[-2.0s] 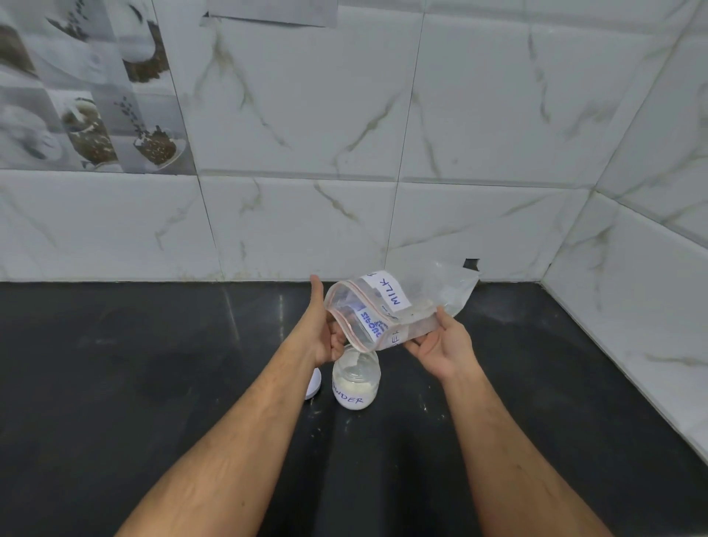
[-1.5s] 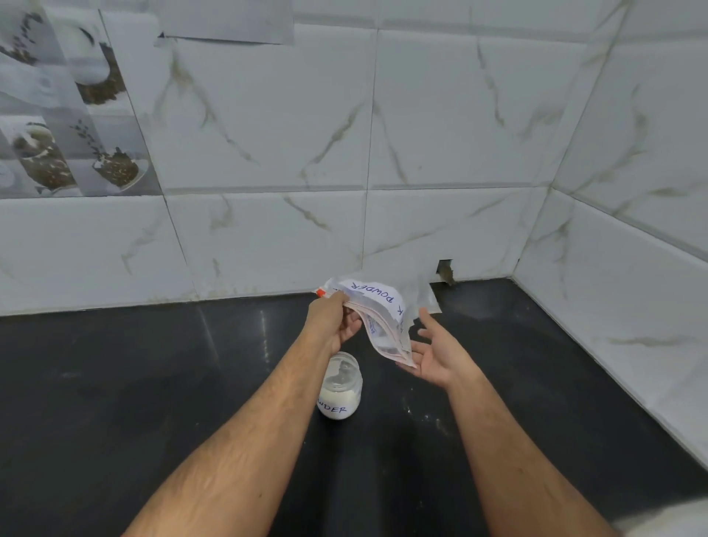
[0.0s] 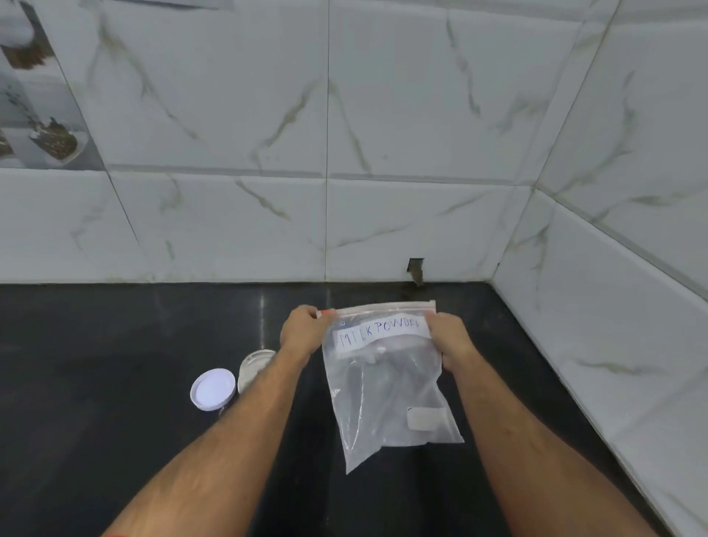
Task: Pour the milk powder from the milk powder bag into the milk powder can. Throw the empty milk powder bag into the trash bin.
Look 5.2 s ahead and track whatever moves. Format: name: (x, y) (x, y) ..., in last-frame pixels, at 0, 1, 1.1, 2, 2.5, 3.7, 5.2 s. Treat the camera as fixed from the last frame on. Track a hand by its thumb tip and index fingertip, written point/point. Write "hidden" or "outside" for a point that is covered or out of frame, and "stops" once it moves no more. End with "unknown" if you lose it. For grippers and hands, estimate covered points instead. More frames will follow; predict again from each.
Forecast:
clear zip bag labeled milk powder: (387, 379) (384, 413) (384, 413) (378, 422) (375, 426) (367, 371) outside
left hand: (333, 310)/(327, 319) (382, 421)/(374, 403) (375, 423)/(369, 403) (323, 468)/(307, 448) (315, 461)/(304, 439) (353, 334)/(347, 338) (483, 520)/outside
right hand: (425, 322)/(416, 330) (432, 467)/(438, 476) (441, 481)/(447, 488) (393, 461)/(392, 446) (389, 468)/(395, 443) (418, 368)/(412, 385) outside

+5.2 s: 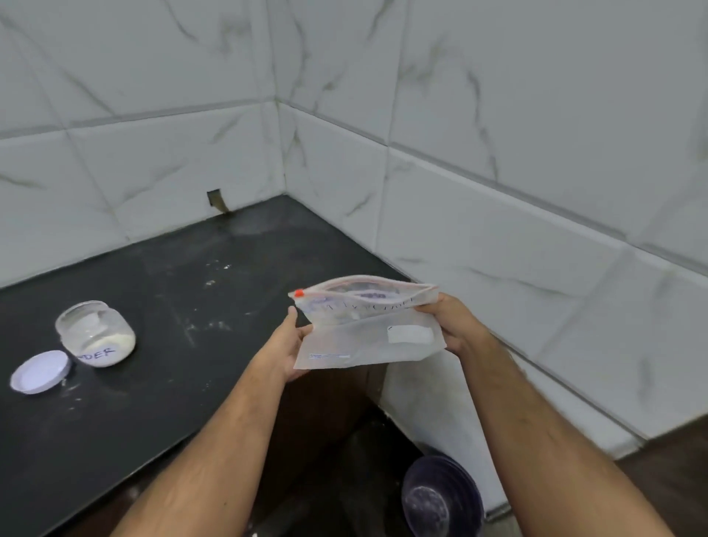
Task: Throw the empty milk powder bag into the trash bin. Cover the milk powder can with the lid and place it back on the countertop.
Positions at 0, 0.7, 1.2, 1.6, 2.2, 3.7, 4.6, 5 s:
clear zip bag labeled milk powder: (368, 324) (435, 393) (468, 447) (464, 501) (449, 509) hidden hidden hidden
white round jar lid: (40, 372) (40, 372) (40, 372) (40, 372) (40, 372) (40, 372) (51, 364) (60, 364)
left hand: (300, 307)/(331, 328) (388, 368)/(392, 356) (437, 423)/(418, 436) (457, 516)/(439, 512) (441, 522)/(430, 511) (160, 341)/(158, 312) (63, 370)/(38, 362) (74, 374)/(34, 353)
right hand: (408, 309)/(399, 301) (490, 381)/(467, 393) (495, 472)/(497, 459) (477, 514)/(480, 508) (464, 532)/(468, 525) (208, 340)/(227, 300) (110, 361)/(135, 300) (93, 367)/(133, 302)

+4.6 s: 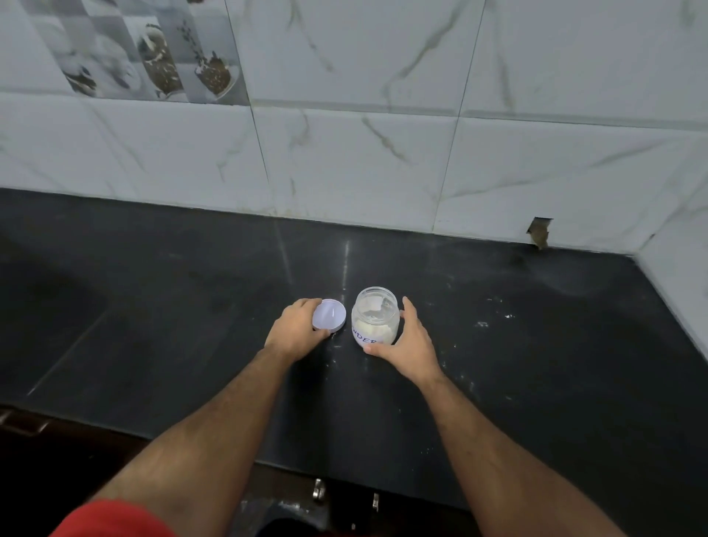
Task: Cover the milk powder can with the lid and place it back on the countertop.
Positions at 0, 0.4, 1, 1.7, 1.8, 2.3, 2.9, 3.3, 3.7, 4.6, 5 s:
clear milk powder jar: (375, 319) (376, 313) (375, 304) (360, 318) (363, 316) (365, 301) (366, 295) (363, 287) (372, 291) (367, 288) (363, 288)
white round jar lid: (329, 316) (331, 313) (331, 312) (358, 266) (360, 267) (373, 260) (369, 259) (365, 255) (376, 259) (369, 264) (368, 257)
left hand: (333, 331)/(323, 308) (335, 331)/(323, 294) (335, 330)/(329, 296) (369, 266)/(358, 258) (372, 269)/(364, 261) (377, 260)/(385, 264) (387, 242)/(391, 266) (387, 245)/(387, 261) (370, 262)/(369, 246) (389, 249)/(372, 249) (385, 254)/(375, 254)
right hand: (364, 348)/(406, 300) (351, 343)/(403, 299) (359, 325)/(392, 301) (348, 335)/(380, 307) (350, 329)/(383, 303) (358, 311)/(370, 293) (349, 301)/(374, 284) (347, 294)/(382, 273) (355, 296)/(393, 275) (345, 302)/(390, 276) (342, 301)/(381, 276)

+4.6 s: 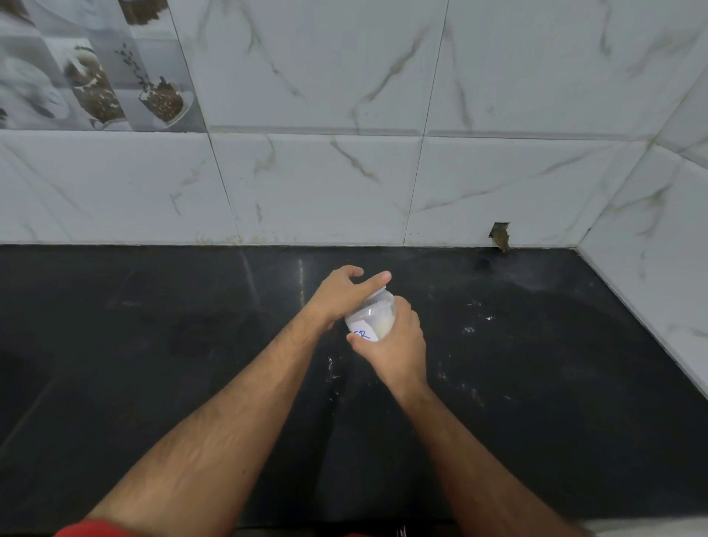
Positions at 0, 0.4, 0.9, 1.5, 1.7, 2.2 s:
clear milk powder jar: (372, 319) (369, 320) (367, 333) (382, 350) (403, 337) (429, 311)
white round jar lid: (368, 292) (367, 287) (365, 296) (383, 316) (406, 308) (430, 290)
left hand: (387, 275)/(364, 274) (383, 280)/(370, 280) (384, 279)/(356, 276) (372, 317)/(375, 317) (403, 313)/(393, 306) (424, 294)/(414, 290)
right hand: (347, 335)/(387, 300) (346, 335)/(379, 302) (343, 346)/(374, 308) (380, 366)/(389, 334) (410, 357)/(414, 320) (443, 329)/(436, 289)

